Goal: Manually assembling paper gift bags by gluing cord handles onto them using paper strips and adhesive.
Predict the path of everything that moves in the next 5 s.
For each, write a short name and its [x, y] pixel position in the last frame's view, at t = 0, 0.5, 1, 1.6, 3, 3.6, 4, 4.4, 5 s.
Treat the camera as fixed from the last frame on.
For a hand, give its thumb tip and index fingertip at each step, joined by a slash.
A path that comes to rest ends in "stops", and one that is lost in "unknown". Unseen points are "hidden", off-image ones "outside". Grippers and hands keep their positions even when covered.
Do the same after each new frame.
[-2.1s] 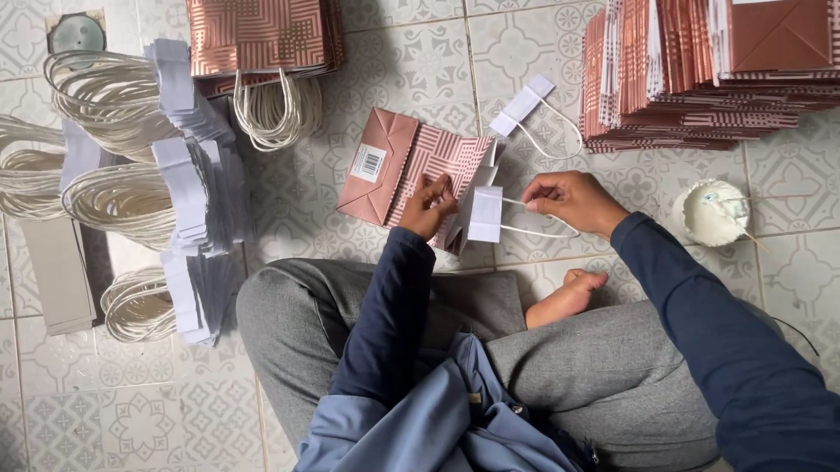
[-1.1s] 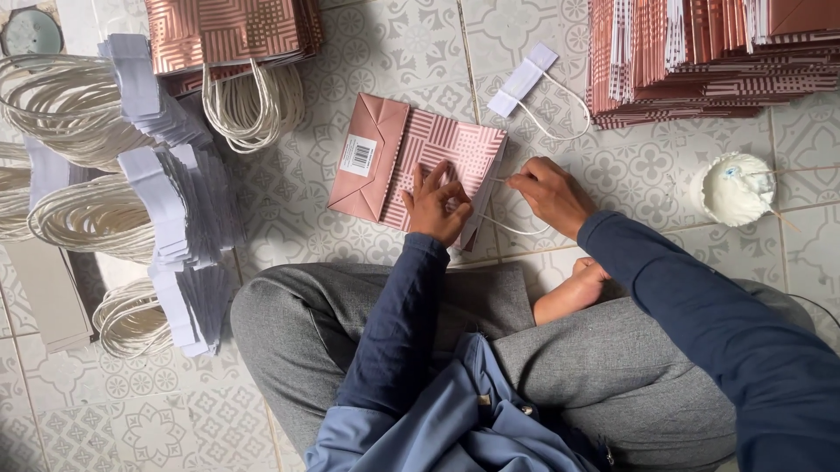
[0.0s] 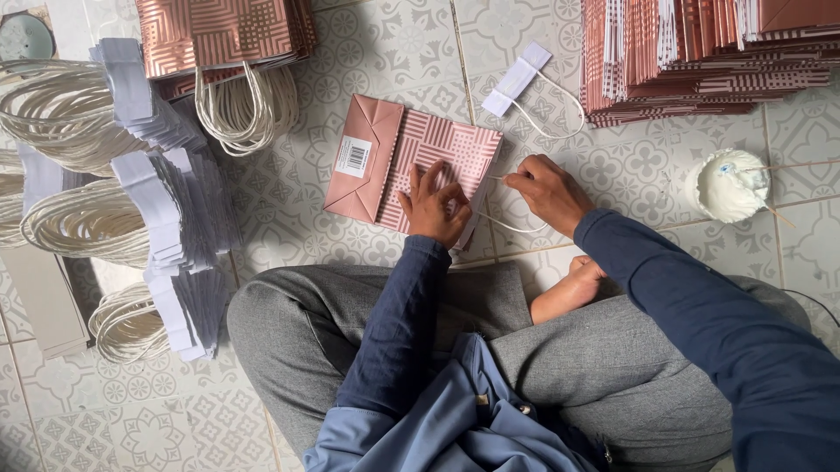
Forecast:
copper patterned paper gift bag: [413, 170] [412, 171] [414, 171] [415, 168] [446, 147] [444, 136] [443, 139] [443, 133] [446, 131]
white cord handle with paper strip: [512, 207] [512, 207] [514, 206] [522, 205] [522, 229] [523, 204] [506, 185] [508, 185] [521, 194]
white cord handle with paper strip: [534, 92] [534, 92] [534, 92] [534, 92] [539, 85] [639, 135] [537, 226] [535, 199] [526, 210]
left hand: [465, 213]/[465, 208] [465, 213]/[464, 207] [472, 218]/[478, 179] [490, 192]/[494, 155] [467, 240]/[469, 202] [480, 204]/[487, 198] [468, 198]/[474, 191] [467, 195]/[474, 189] [478, 200]/[485, 197]
right hand: [520, 180]/[514, 188] [522, 181]/[513, 187] [525, 180]/[514, 188] [513, 177]/[512, 167] [523, 129]/[526, 103] [666, 139]/[671, 121] [570, 223]/[560, 213] [561, 186]/[553, 178] [540, 191]/[538, 181]

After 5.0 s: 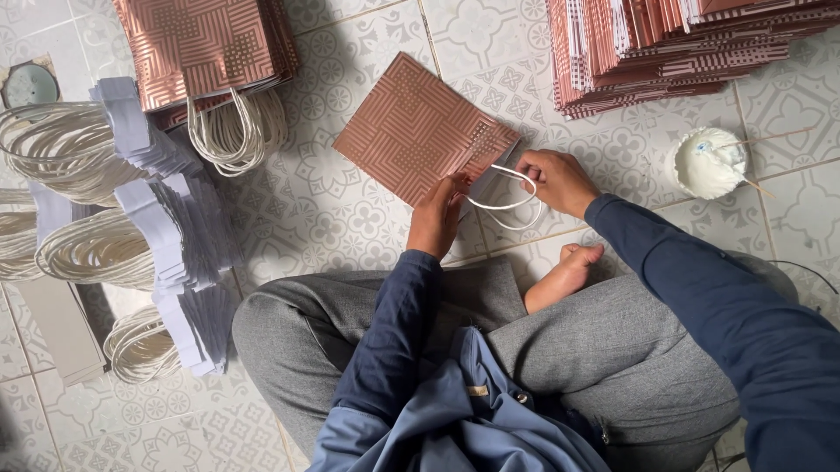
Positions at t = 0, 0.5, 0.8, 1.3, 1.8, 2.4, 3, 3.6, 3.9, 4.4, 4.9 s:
white cord handle with paper strip: [501, 187] [508, 196] [509, 198] [509, 199] [509, 199] [514, 206] [513, 206] [515, 208] [515, 206] [520, 194] [503, 208]
left hand: [461, 196]/[467, 193] [469, 199]/[472, 198] [470, 202]/[472, 199] [469, 202]/[473, 201] [470, 202]/[474, 201] [482, 187]/[489, 148] [499, 162]/[502, 133] [500, 163]/[495, 127] [501, 163]/[494, 127] [412, 186]/[383, 168] [437, 207]/[408, 200]
right hand: [524, 184]/[520, 174] [526, 185]/[520, 174] [526, 184]/[521, 173] [526, 187]/[521, 177] [526, 188]/[521, 178] [528, 188]/[521, 178] [530, 186]/[524, 181] [529, 185]/[511, 172] [500, 148]/[499, 137] [418, 164]/[410, 124] [486, 130]/[500, 109]

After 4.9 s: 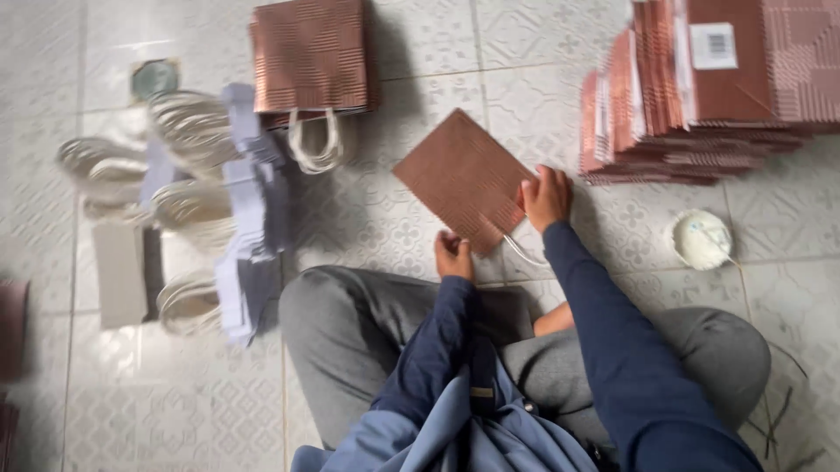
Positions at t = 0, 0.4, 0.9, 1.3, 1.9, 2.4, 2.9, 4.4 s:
copper patterned paper gift bag: [466, 180] [468, 143] [314, 54] [307, 48] [319, 55] stops
white cord handle with paper strip: [525, 249] [506, 245] [336, 138] [334, 137] [330, 136] [330, 136] [330, 136] hidden
white cord handle with paper strip: [526, 252] [509, 246] [338, 141] hidden hidden hidden hidden hidden
copper patterned gift bag with barcode: [766, 60] [766, 60] [766, 60] [766, 60] [807, 53] outside outside [469, 204]
left hand: [467, 238]/[442, 228] [446, 216]/[425, 192] [287, 106]/[289, 105] [343, 95]/[324, 61] [689, 131]/[714, 97] [687, 103]/[684, 97] [678, 73]/[647, 57] [174, 310]/[165, 307]
right hand: [523, 180]/[536, 166] [517, 181]/[528, 160] [354, 98]/[366, 87] [424, 114]/[420, 84] outside outside outside [241, 308]/[244, 276]

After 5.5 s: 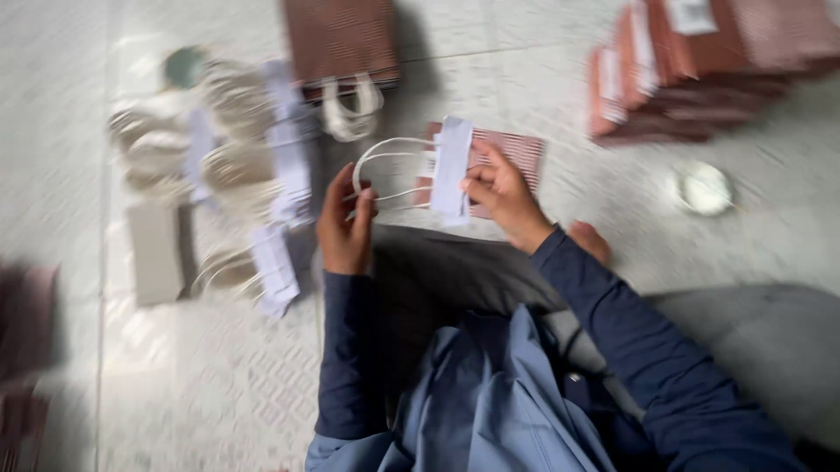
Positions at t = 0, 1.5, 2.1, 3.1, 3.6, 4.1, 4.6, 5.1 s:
white cord handle with paper strip: [420, 168] [574, 177] [578, 176] [570, 187] stops
white cord handle with paper strip: [423, 181] [613, 168] [615, 163] [602, 164] stops
thin glue applicator stick: hidden [763, 164] [632, 177] [589, 197] [593, 203] stops
left hand: [368, 192]/[351, 168] [570, 189]/[570, 186] [566, 193]/[569, 184] [556, 180]/[551, 182] stops
right hand: [464, 185]/[471, 144] [774, 181]/[779, 170] [647, 188]/[645, 178] [616, 205]/[608, 201] [621, 208]/[613, 206] stops

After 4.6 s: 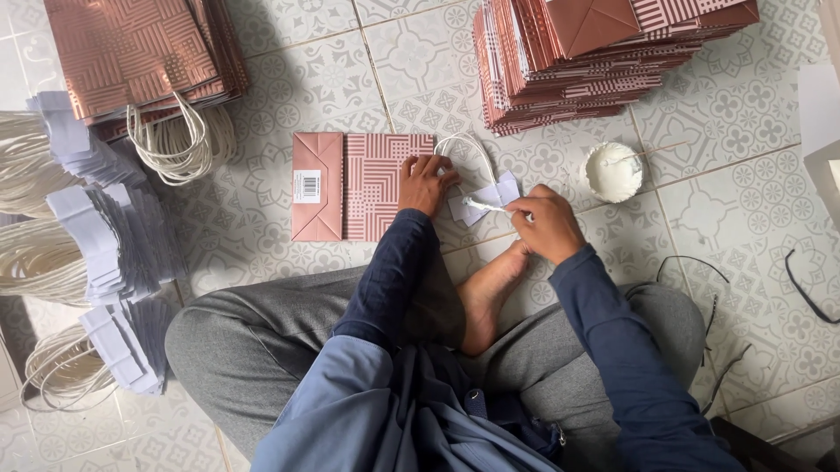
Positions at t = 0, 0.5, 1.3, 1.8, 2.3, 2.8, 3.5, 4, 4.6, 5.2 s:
white cord handle with paper strip: [472, 180] [472, 180] [471, 179] [473, 180] [453, 119] [395, 91] [408, 104] stops
white cord handle with paper strip: [479, 173] [479, 174] [480, 173] [469, 178] [469, 178] [469, 178] [473, 179] [483, 183] [482, 190] [483, 191]
thin glue applicator stick: [490, 206] [492, 207] [532, 197] [543, 170] [561, 141] [549, 141] [564, 142] [553, 155] [507, 179] [519, 197]
left hand: [456, 176]/[453, 179] [457, 178]/[452, 179] [456, 177]/[452, 180] [453, 179]/[449, 180] [428, 130]/[434, 129] [381, 101]/[383, 99] [456, 189]/[457, 184] [466, 165]/[468, 155] [487, 212]/[469, 178] [492, 210]/[469, 176]
right hand: [518, 213]/[507, 208] [519, 216]/[509, 209] [554, 208]/[548, 203] [563, 194]/[556, 183] [567, 185]/[567, 169] [558, 187]/[558, 172] [569, 187]/[568, 171] [559, 193]/[560, 177] [524, 206]/[516, 195] [546, 220]/[542, 215]

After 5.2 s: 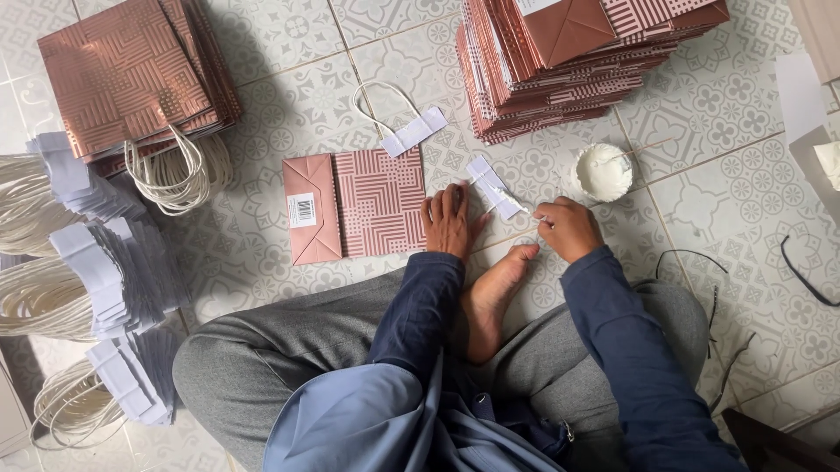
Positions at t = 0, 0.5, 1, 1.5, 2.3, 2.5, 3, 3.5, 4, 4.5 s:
white cord handle with paper strip: [479, 199] [478, 199] [478, 197] [477, 198] [485, 197] [487, 198] [489, 199] [489, 201] [534, 209] [540, 197]
thin glue applicator stick: [514, 203] [501, 184] [518, 203] [529, 210] [624, 179] [621, 181] stops
left hand: [489, 217]/[464, 185] [490, 217]/[465, 184] [490, 216]/[465, 184] [490, 215]/[465, 183] [489, 218]/[466, 184] [490, 220]/[465, 184] [490, 220]/[464, 184] [486, 218]/[463, 186] [519, 217]/[506, 189] [436, 202]/[387, 169]
right hand: [543, 223]/[539, 219] [522, 209]/[518, 205] [545, 222]/[535, 215] [560, 222]/[550, 217] [625, 212]/[622, 196] [615, 218]/[614, 201] [623, 205]/[625, 202] [659, 190]/[660, 183] [510, 212]/[505, 198] [525, 181]/[521, 180]

